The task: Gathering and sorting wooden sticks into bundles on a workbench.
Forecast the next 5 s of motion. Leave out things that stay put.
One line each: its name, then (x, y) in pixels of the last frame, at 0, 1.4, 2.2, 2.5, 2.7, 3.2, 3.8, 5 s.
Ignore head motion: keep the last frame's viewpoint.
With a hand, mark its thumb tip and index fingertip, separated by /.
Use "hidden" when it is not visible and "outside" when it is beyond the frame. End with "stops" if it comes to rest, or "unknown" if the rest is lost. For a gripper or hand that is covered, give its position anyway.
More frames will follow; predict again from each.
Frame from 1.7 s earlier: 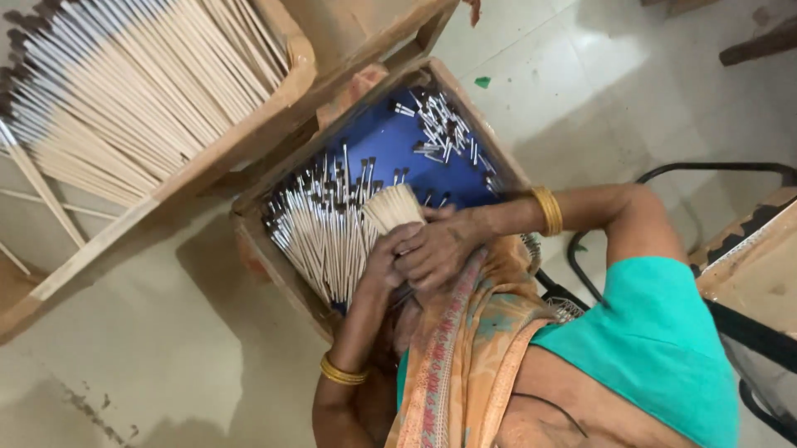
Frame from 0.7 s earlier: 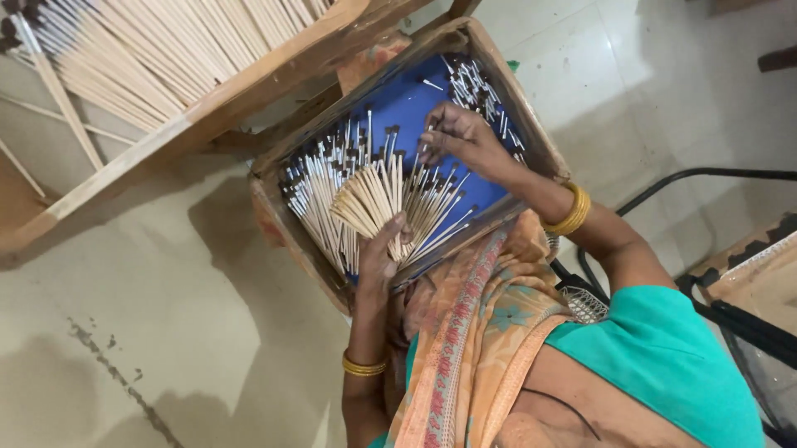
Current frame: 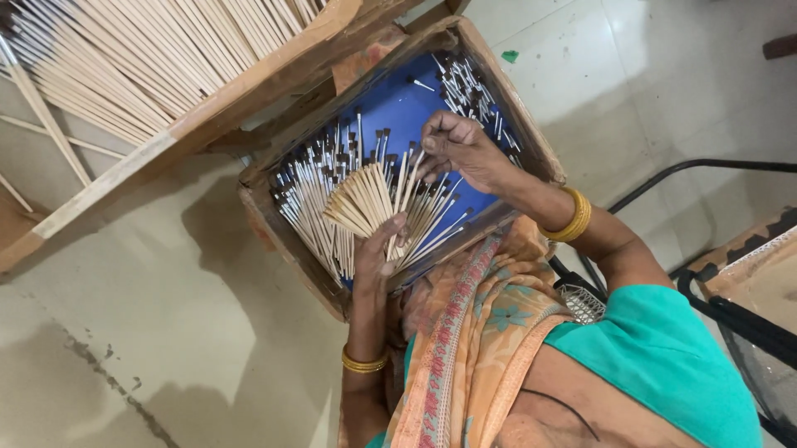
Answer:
bundle of wooden sticks: (366, 207) (350, 211) (375, 230) (362, 218) (369, 204) (377, 199) (363, 225) (374, 229)
left hand: (398, 222)/(400, 217) (384, 216)/(382, 206) (397, 232)/(389, 225) (394, 226)/(365, 212) (401, 212)/(397, 200) (408, 209)/(411, 203) (388, 230)/(379, 221) (399, 238)/(392, 230)
right hand: (430, 139)/(426, 142) (403, 130)/(403, 122) (440, 142)/(441, 135) (451, 110)/(442, 102) (434, 113)/(432, 110) (431, 141)/(428, 145) (396, 89)/(379, 85) (423, 114)/(423, 95)

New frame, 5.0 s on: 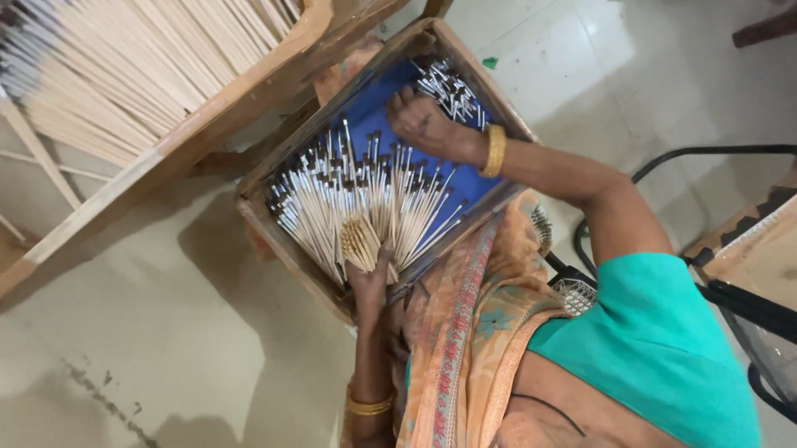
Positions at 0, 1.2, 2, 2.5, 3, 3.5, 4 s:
bundle of wooden sticks: (361, 243) (361, 242) (361, 224) (372, 249) (346, 230) (357, 222) (350, 252)
left hand: (386, 250)/(379, 242) (386, 246)/(379, 243) (397, 229)/(394, 217) (387, 250)/(378, 241) (380, 236)/(374, 224) (396, 224)/(392, 215) (372, 251)/(360, 241)
right hand: (401, 128)/(399, 109) (429, 138)/(426, 125) (410, 160)/(409, 162) (410, 136)/(415, 126) (407, 129)/(404, 125) (407, 166)/(406, 168) (409, 105)/(401, 89)

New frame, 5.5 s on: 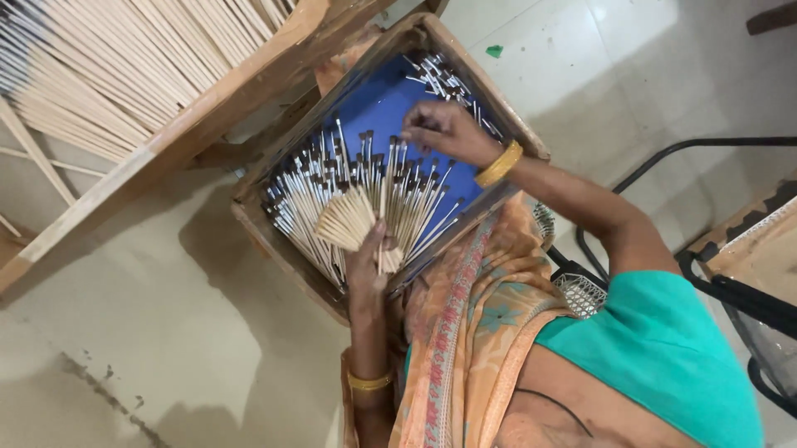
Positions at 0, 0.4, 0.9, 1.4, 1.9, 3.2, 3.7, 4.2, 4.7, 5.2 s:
bundle of wooden sticks: (351, 223) (369, 215) (355, 237) (356, 212) (363, 209) (360, 221) (368, 237) (354, 215) (392, 229) (353, 221)
left hand: (381, 228)/(376, 218) (402, 216)/(392, 203) (381, 242)/(367, 230) (390, 213)/(385, 199) (394, 215)/(397, 203) (393, 223)/(394, 213) (390, 243)/(385, 240) (388, 218)/(394, 214) (397, 231)/(390, 220) (386, 219)/(374, 208)
right hand: (407, 135)/(409, 132) (414, 158)/(412, 159) (418, 90)/(418, 85) (432, 132)/(427, 120) (413, 147)/(411, 149) (403, 157)/(403, 161) (420, 109)/(409, 98) (401, 139)/(399, 141) (412, 145)/(417, 151) (423, 93)/(425, 89)

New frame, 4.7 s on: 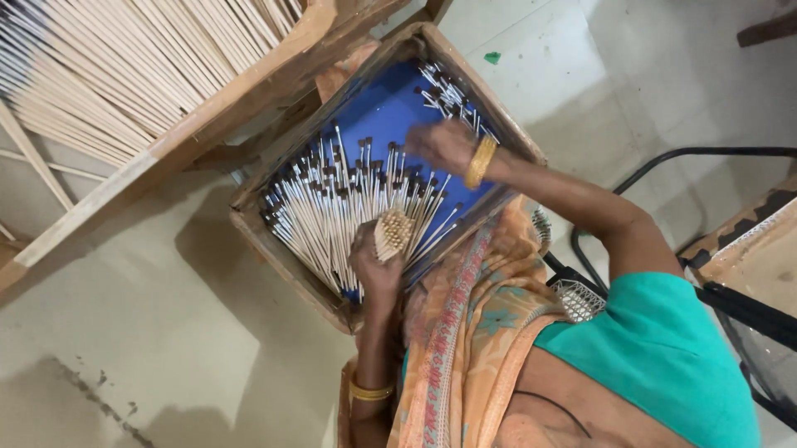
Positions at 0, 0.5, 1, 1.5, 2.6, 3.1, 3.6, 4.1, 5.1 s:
bundle of wooden sticks: (392, 233) (353, 225) (358, 221) (364, 213) (368, 242) (358, 253) (358, 250) (357, 240) (356, 221)
left hand: (397, 234)/(390, 223) (386, 222)/(374, 211) (388, 217)/(383, 205) (393, 218)/(398, 207) (382, 245)/(372, 234) (387, 252)/(384, 248) (384, 253)/(379, 245) (382, 243)/(370, 228) (388, 222)/(380, 212)
right hand: (411, 148)/(417, 155) (423, 97)/(426, 94) (417, 121)/(408, 114) (412, 146)/(408, 147) (438, 123)/(436, 124) (407, 26)/outside (388, 66)/outside (441, 44)/(447, 2) (420, 125)/(418, 117)

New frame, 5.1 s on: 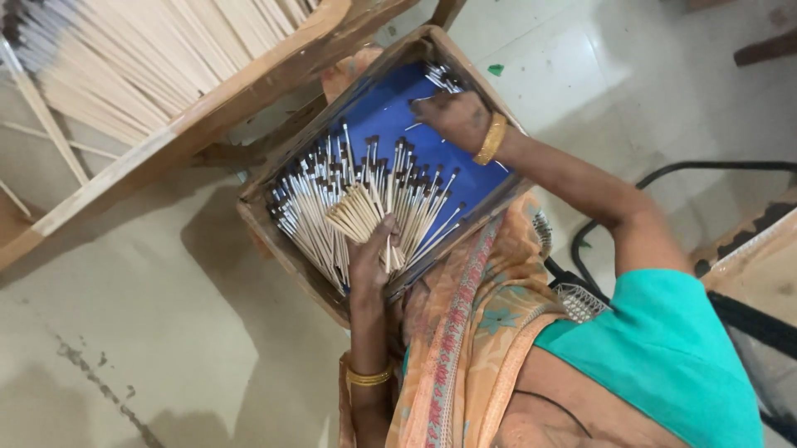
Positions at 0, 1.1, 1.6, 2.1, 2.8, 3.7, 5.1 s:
bundle of wooden sticks: (359, 218) (363, 215) (378, 219) (360, 223) (408, 235) (370, 219) (376, 226)
left hand: (390, 219)/(382, 209) (390, 218)/(399, 212) (398, 219)/(395, 217) (390, 224)/(382, 211) (406, 230)/(402, 221) (406, 224)/(405, 217) (403, 225)/(397, 216)
right hand: (425, 126)/(423, 118) (420, 146)/(414, 140) (419, 160)/(415, 159) (416, 137)/(414, 129) (419, 165)/(418, 169) (415, 168)/(413, 168) (416, 169)/(413, 173)

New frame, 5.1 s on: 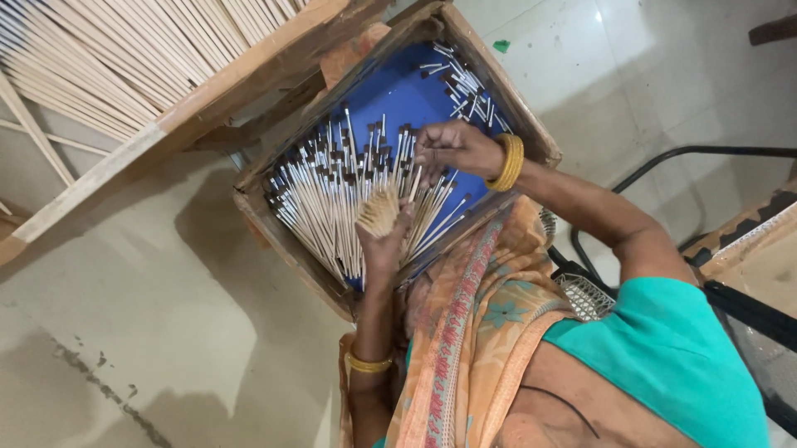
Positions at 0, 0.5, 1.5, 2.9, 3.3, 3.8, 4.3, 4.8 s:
bundle of wooden sticks: (379, 213) (361, 231) (397, 223) (373, 200) (373, 201) (374, 221) (359, 228) (360, 212)
left hand: (406, 213)/(401, 203) (385, 230)/(370, 227) (402, 224)/(397, 216) (406, 201)/(407, 191) (406, 197)/(402, 191) (382, 223)/(380, 210) (380, 229)/(358, 227) (386, 217)/(382, 208)
right hand: (421, 155)/(418, 159) (409, 113)/(396, 106) (432, 122)/(421, 121) (424, 136)/(424, 136) (417, 152)/(411, 154) (425, 112)/(426, 118) outside (434, 86)/(442, 74)

